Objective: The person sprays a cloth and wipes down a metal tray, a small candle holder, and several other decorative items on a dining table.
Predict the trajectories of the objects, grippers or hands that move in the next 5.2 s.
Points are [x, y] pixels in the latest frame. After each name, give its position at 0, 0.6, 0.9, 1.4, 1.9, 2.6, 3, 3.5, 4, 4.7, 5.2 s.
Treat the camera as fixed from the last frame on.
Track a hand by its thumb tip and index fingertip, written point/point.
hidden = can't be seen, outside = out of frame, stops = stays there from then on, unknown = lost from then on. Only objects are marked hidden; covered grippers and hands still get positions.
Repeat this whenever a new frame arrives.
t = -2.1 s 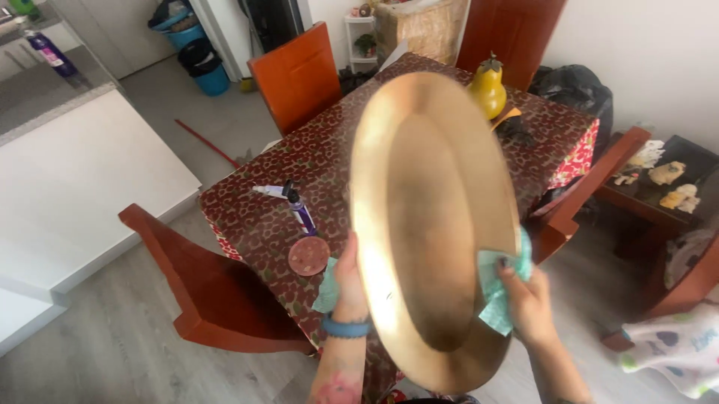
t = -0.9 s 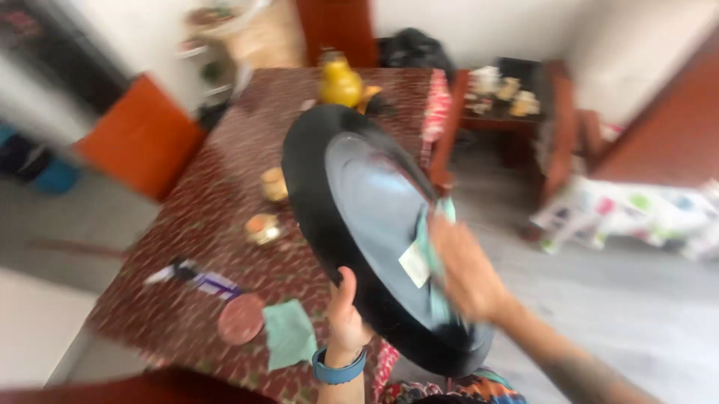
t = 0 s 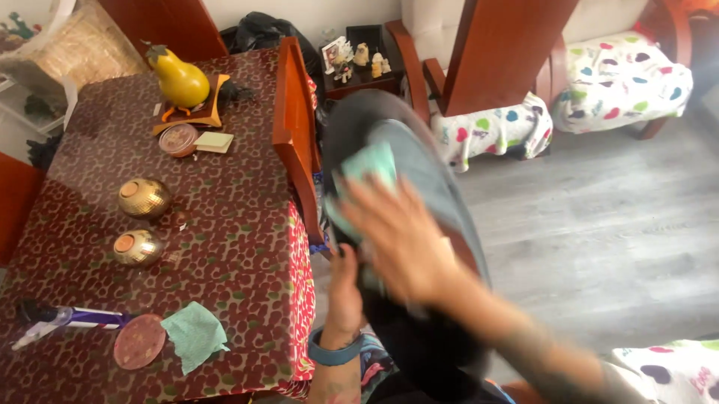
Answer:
oval gold tray with black underside: [407, 241] [500, 243] [516, 212] [563, 279] [599, 288] [600, 266] [609, 329] [546, 296] [429, 211] [347, 211] [269, 235]
teal cleaning cloth: [363, 180] [501, 164] [552, 292] outside outside outside [674, 263] [659, 220] [498, 227] [425, 253] [391, 269]
left hand: [355, 270]/[354, 248] [433, 268]/[429, 231] [444, 198]/[465, 212] [511, 231]/[526, 266] [539, 239]/[542, 277] [528, 231]/[514, 271] [548, 285]/[550, 319] [511, 260]/[486, 287] [377, 214]/[379, 249] [305, 223]/[318, 255] [256, 258]/[281, 283]
right hand: [372, 251]/[348, 201] [459, 236]/[468, 178] [524, 306]/[563, 268] [546, 399]/[597, 393] [560, 403]/[614, 395] outside/[606, 392] [583, 287]/[617, 242] [601, 230]/[633, 188] [480, 243]/[488, 207] [415, 216]/[417, 180] [377, 242]/[370, 214]

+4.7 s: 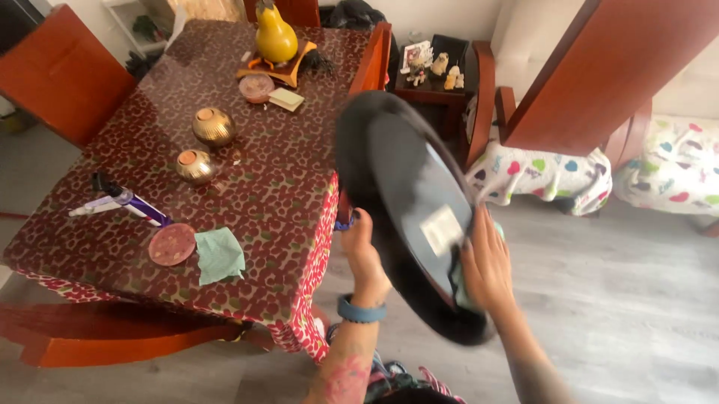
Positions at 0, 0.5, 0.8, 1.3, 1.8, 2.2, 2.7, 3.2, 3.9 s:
oval gold tray with black underside: [413, 215] [337, 212] [371, 175] [316, 220] [280, 200] [269, 186] stops
teal cleaning cloth: [466, 281] [424, 283] [437, 251] [406, 267] [329, 280] [347, 240] [329, 226] [314, 171] [440, 207]
small orange tealight candle: [188, 158] [188, 158] [188, 158] [188, 158] [188, 158] [188, 158] [199, 161] [268, 152] [367, 167]
left hand: [365, 212]/[366, 245] [317, 228]/[329, 258] [363, 241]/[368, 237] [285, 247]/[287, 235] [252, 232]/[254, 218] [211, 167]/[181, 154] [212, 166]/[199, 163] [291, 172]/[285, 157] [369, 191]/[374, 177]
right hand: [468, 242]/[482, 209] [419, 253]/[420, 225] [452, 223]/[422, 226] [379, 249]/[371, 246] [314, 267]/[314, 271] [340, 236]/[335, 239] [327, 213]/[323, 221] [314, 171]/[327, 150] [458, 204]/[452, 222]

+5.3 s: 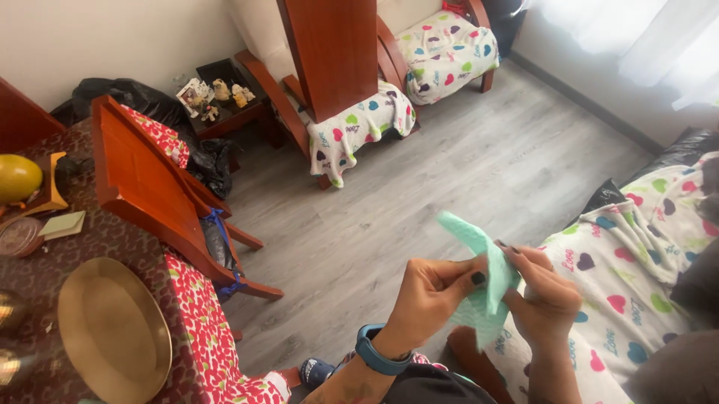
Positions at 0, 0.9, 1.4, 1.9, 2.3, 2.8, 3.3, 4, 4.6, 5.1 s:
teal cleaning cloth: [483, 281] [508, 293] [539, 302] [497, 292] [491, 311] [495, 362] [494, 293] [344, 304] [221, 358] [174, 384]
small orange tealight candle: hidden hidden hidden hidden hidden hidden [490, 303] [321, 312] outside outside
left hand: [474, 274]/[484, 263] [509, 290]/[527, 287] [519, 296]/[536, 303] [489, 295]/[510, 299] [473, 315]/[496, 309] [446, 308]/[464, 314] [481, 307]/[494, 304] [324, 331]/[326, 311] outside/[170, 399] outside
right hand: [501, 277]/[511, 253] [516, 312]/[541, 284] [529, 318]/[561, 270] [519, 321]/[517, 271] [501, 320]/[501, 289] [532, 389]/[503, 302] [509, 299]/[500, 294] [351, 270]/[335, 273] [230, 377]/[219, 364] [167, 395]/[181, 388]

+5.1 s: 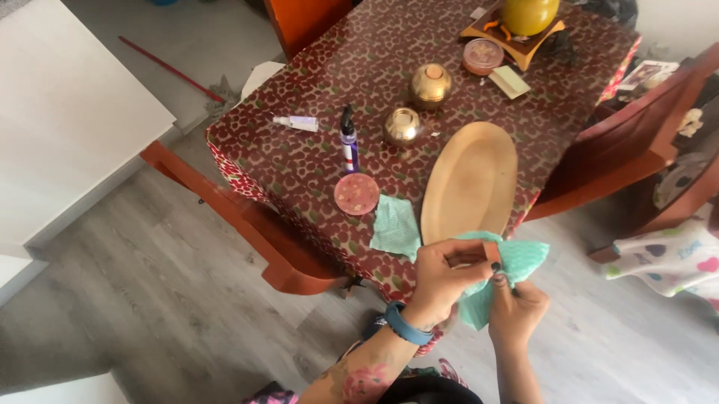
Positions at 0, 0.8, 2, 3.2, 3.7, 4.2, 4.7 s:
teal cleaning cloth: [503, 269] [477, 274] [543, 191] [533, 216] [572, 240] [596, 199] [636, 287]
small orange tealight candle: [490, 254] [431, 221] hidden [414, 168] stops
small round gold candle holder: [403, 127] [403, 127] [496, 112] [507, 193] [534, 207] [539, 188] [575, 244]
left hand: [489, 265]/[490, 247] [443, 231]/[438, 210] [506, 153]/[466, 103] [522, 240]/[509, 164] [522, 260]/[533, 167] [558, 245]/[552, 175] [546, 288]/[568, 197]
right hand: [499, 271]/[495, 273] [518, 255]/[500, 244] [588, 192]/[572, 174] [536, 240]/[503, 212] [586, 239]/[548, 216] [551, 244]/[531, 214] [578, 260]/[593, 217]

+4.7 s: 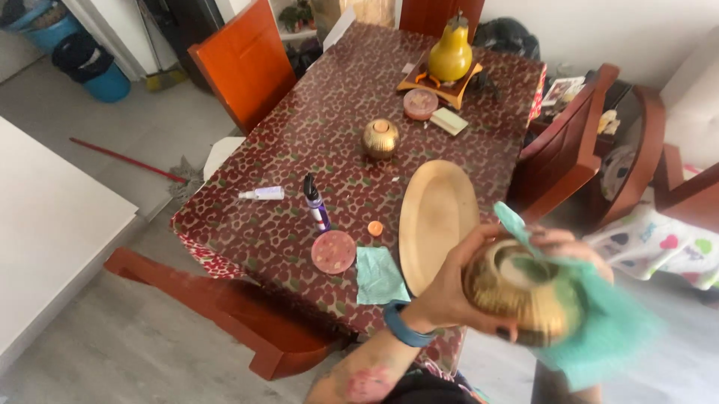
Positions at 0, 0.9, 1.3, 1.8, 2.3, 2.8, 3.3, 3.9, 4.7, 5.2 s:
teal cleaning cloth: [590, 314] [495, 283] [508, 269] [516, 285] [493, 287] [625, 282] [517, 280] [480, 293] [477, 278] [545, 323]
small round gold candle holder: [524, 292] [469, 267] [473, 265] [473, 272] [475, 266] [504, 277] [486, 262] [473, 241] [468, 235] [482, 270]
left hand: [516, 331]/[513, 238] [487, 260]/[481, 229] [481, 269]/[472, 227] [483, 281]/[451, 227] [463, 266]/[464, 226] [528, 324]/[479, 234] [510, 292]/[462, 222] [488, 288]/[474, 233] [479, 282]/[469, 234] [507, 310]/[460, 232]
right hand: [534, 300]/[538, 252] [509, 296]/[497, 255] [500, 284]/[502, 258] [544, 251]/[499, 232] [529, 277]/[511, 244] [680, 279]/[647, 242] [526, 294]/[535, 278] [488, 315]/[540, 243] [483, 291]/[530, 244] [579, 295]/[555, 250]

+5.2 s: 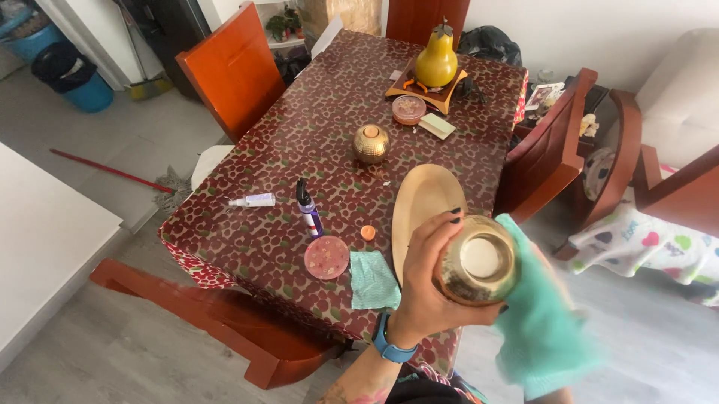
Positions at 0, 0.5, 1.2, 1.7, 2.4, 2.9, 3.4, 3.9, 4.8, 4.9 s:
teal cleaning cloth: [539, 314] [529, 293] [501, 277] [494, 273] [508, 281] [467, 252] [471, 226] [472, 217] [452, 196] [460, 206]
small round gold candle holder: [477, 261] [470, 263] [466, 271] [471, 257] [461, 281] [411, 248] [362, 196] [360, 185] [368, 171] [368, 171]
large round gold candle holder with candle: [371, 144] [371, 144] [371, 144] [371, 144] [371, 144] [371, 144] [371, 144] [371, 144] [417, 183] [434, 200]
left hand: [503, 302]/[455, 226] [505, 292]/[434, 221] [507, 301]/[451, 229] [446, 269]/[453, 228] [485, 335]/[443, 232] [437, 274]/[382, 234] [380, 207]/[342, 190] [379, 197]/[342, 177] [433, 190]/[403, 158] [449, 213]/[420, 173]
right hand: [572, 285]/[547, 243] [516, 295]/[496, 246] [517, 299]/[512, 256] [496, 286]/[507, 258] [532, 259]/[471, 220] [450, 240]/[449, 246] [496, 216]/[472, 213] [487, 206]/[471, 203] [454, 173]/[433, 167] [451, 188]/[430, 181]

